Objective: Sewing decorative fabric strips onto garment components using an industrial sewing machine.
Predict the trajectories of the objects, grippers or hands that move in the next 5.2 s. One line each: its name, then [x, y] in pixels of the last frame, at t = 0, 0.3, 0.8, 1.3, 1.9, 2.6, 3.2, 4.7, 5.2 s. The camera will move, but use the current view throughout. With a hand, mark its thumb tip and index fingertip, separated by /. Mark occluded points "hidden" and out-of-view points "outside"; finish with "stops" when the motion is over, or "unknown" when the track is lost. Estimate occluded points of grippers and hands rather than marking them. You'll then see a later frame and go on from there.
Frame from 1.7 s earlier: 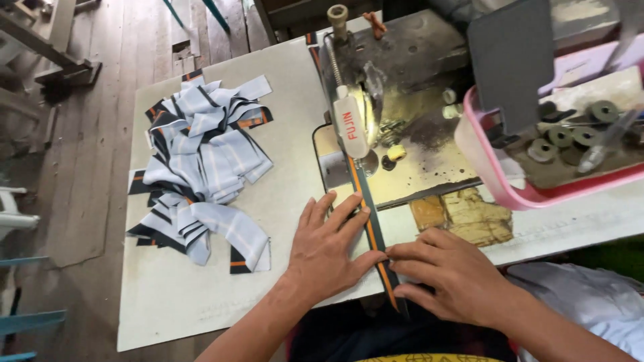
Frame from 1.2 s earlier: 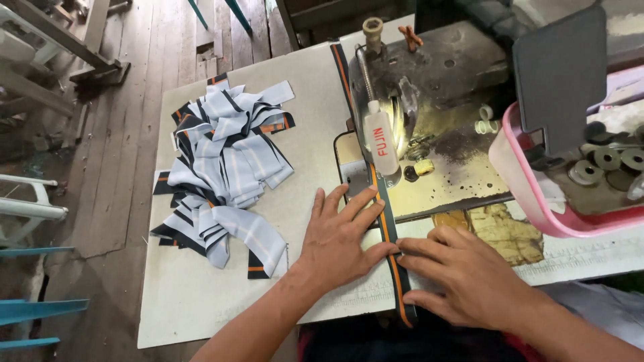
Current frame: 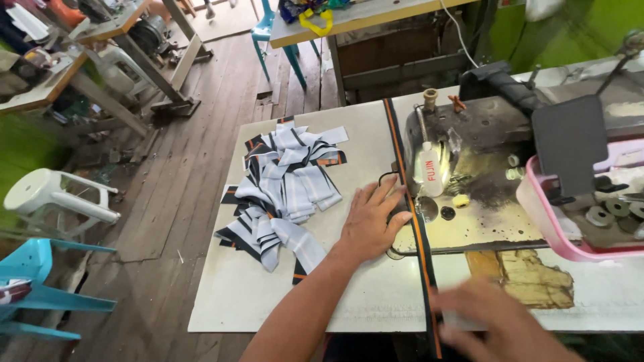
left hand: [407, 214]/[404, 190] [408, 215]/[403, 187] [407, 216]/[401, 187] [401, 216]/[398, 188] [398, 216]/[396, 190] [397, 230]/[397, 204] [413, 263]/[413, 239] [436, 297]/[421, 251] [432, 297]/[421, 252]

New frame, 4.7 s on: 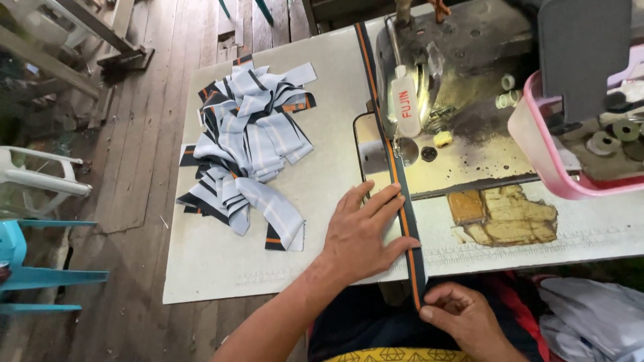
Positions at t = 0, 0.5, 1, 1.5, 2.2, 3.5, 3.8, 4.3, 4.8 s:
black fabric strip with orange stripe: [394, 166] [394, 163] [395, 159] [390, 136] [388, 126] [386, 129] [386, 127] [388, 134] [386, 133]
left hand: [418, 244]/[401, 197] [413, 243]/[401, 198] [414, 235]/[400, 191] [408, 198]/[396, 157] [403, 170]/[394, 139] [405, 213]/[400, 181] [405, 214]/[401, 183] [403, 209]/[401, 183] [415, 240]/[413, 229]
right hand: [422, 310]/[427, 303] [426, 277]/[422, 254] [421, 277]/[418, 245] [415, 243]/[413, 207] [424, 210]/[418, 190] [425, 264]/[413, 237] [424, 266]/[407, 224] [425, 262]/[413, 231] [425, 256]/[414, 231]

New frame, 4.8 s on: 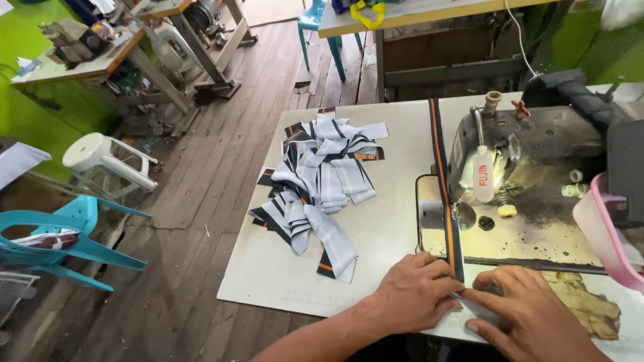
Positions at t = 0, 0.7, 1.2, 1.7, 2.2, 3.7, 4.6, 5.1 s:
left hand: [461, 299]/[460, 289] [453, 285]/[457, 284] [454, 288]/[457, 287] [460, 298]/[458, 295] [461, 289]/[460, 285] [456, 289]/[454, 288] [457, 266]/[456, 244] [454, 257]/[454, 242]

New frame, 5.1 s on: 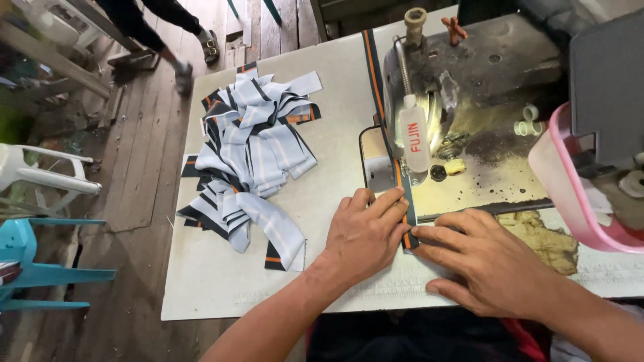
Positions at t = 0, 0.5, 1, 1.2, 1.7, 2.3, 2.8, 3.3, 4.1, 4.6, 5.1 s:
black fabric strip with orange stripe: [388, 143] [385, 127] [384, 125] [385, 122] [383, 122] [383, 125] [383, 122] stops
left hand: [407, 222]/[405, 204] [403, 195]/[401, 176] [399, 190]/[397, 169] [388, 194]/[400, 180] [359, 193]/[381, 188] [380, 203]/[401, 201] [381, 207]/[402, 207] [387, 207]/[402, 207] [384, 214]/[398, 210] [376, 216]/[399, 209] [373, 210]/[398, 208]
right hand: [426, 288]/[418, 253] [429, 256]/[411, 217] [428, 243]/[409, 210] [428, 243]/[410, 209] [431, 239]/[413, 209] [431, 241]/[413, 208] [431, 242]/[414, 209] [432, 240]/[414, 209] [431, 241]/[413, 209] [431, 239]/[412, 208] [428, 230]/[412, 206]

